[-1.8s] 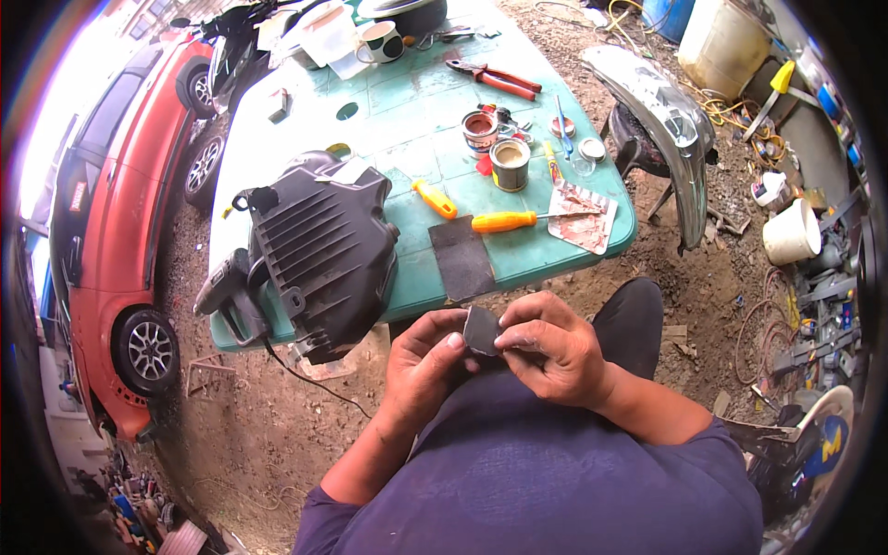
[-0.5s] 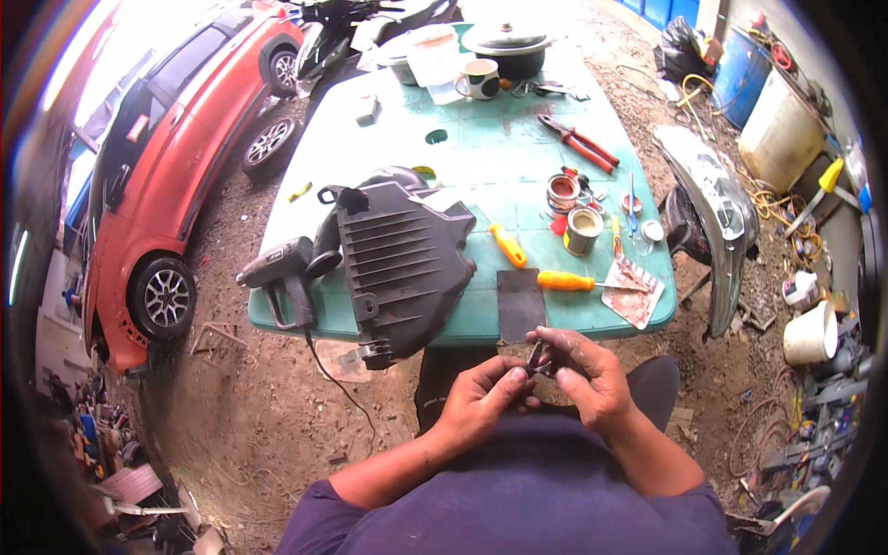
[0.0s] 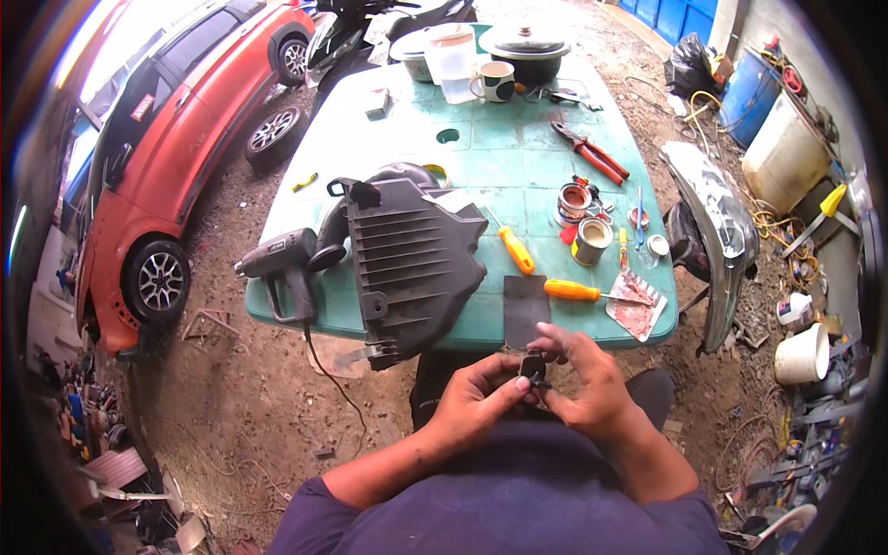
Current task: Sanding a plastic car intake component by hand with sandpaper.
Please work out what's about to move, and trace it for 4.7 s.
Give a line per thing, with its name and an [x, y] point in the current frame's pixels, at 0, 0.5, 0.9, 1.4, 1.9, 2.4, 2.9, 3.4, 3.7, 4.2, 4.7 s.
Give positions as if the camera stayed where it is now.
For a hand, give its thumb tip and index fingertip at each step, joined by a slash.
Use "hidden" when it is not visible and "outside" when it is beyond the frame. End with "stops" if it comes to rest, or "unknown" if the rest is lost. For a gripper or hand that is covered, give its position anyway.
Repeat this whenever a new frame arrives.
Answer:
small black plastic piece: [533, 372] [531, 375] [531, 374] [523, 365] [525, 370] [528, 372] [556, 345] [538, 313] [545, 328] [542, 302] [541, 299]
left hand: [523, 382]/[536, 367] [513, 386]/[524, 376] [514, 384]/[524, 372] [507, 375]/[517, 352] [509, 378]/[522, 358] [522, 387]/[524, 355] [513, 358]/[512, 325] [518, 350]/[519, 339] stops
right hand: [545, 389]/[541, 339] [540, 392]/[556, 337] [540, 395]/[562, 337] [560, 380]/[567, 338] [566, 374]/[549, 338] [539, 393]/[531, 354] [566, 344]/[566, 326] [538, 320]/[538, 310] [542, 319]/[545, 310] [544, 318]/[545, 309] [539, 304]/[542, 295]

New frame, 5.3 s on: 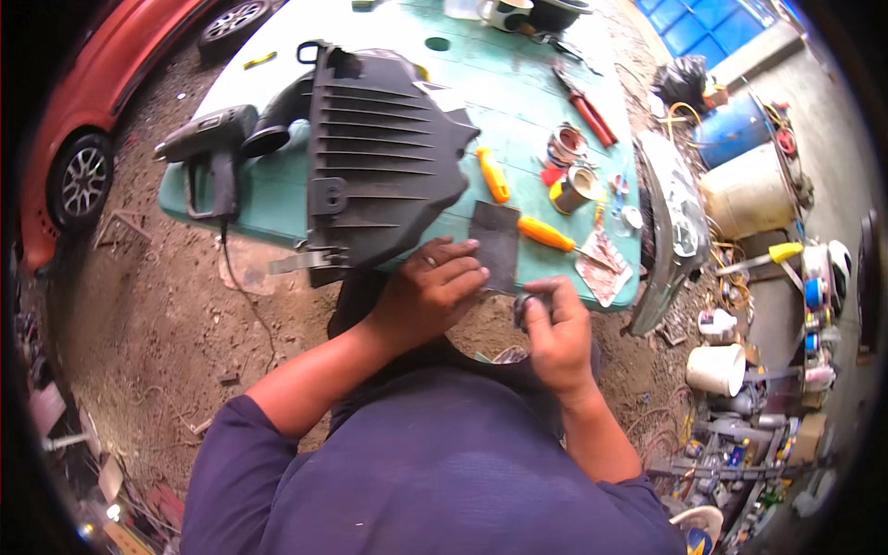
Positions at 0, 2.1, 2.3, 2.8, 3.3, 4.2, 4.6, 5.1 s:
small black plastic piece: [524, 309] [520, 244] [510, 235] [520, 243] [523, 262] [573, 308] [567, 311] [584, 323]
left hand: [477, 293]/[483, 278] [484, 287]/[481, 263] [485, 287]/[481, 262] [488, 287]/[484, 263] [489, 289]/[484, 265] [488, 287]/[489, 257] [561, 322]/[552, 325] [554, 335]/[540, 341]
right hand: [532, 299]/[531, 286] [516, 254]/[520, 237] [511, 245]/[512, 234] [513, 249]/[515, 239] [515, 252]/[517, 240] [581, 297]/[578, 278] [578, 312]/[581, 288] [591, 318]/[590, 295]

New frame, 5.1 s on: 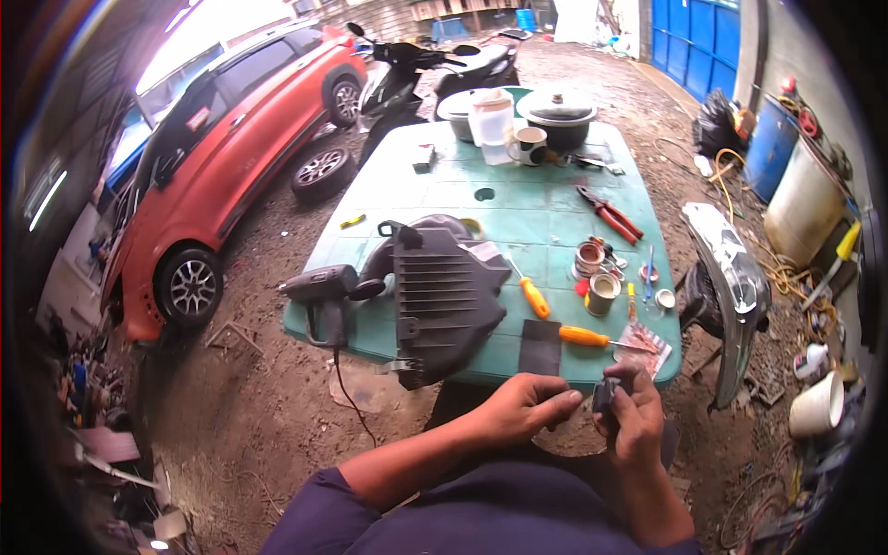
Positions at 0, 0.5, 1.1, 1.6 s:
small black plastic piece: [605, 397] [566, 424] [559, 395] [578, 394]
left hand: [576, 408]/[571, 417] [554, 437]/[562, 444] [540, 404]/[546, 402] [566, 404]/[564, 408]
right hand: [610, 391]/[606, 373] [573, 413]/[567, 398] [568, 391]/[561, 376] [580, 389]/[572, 379]

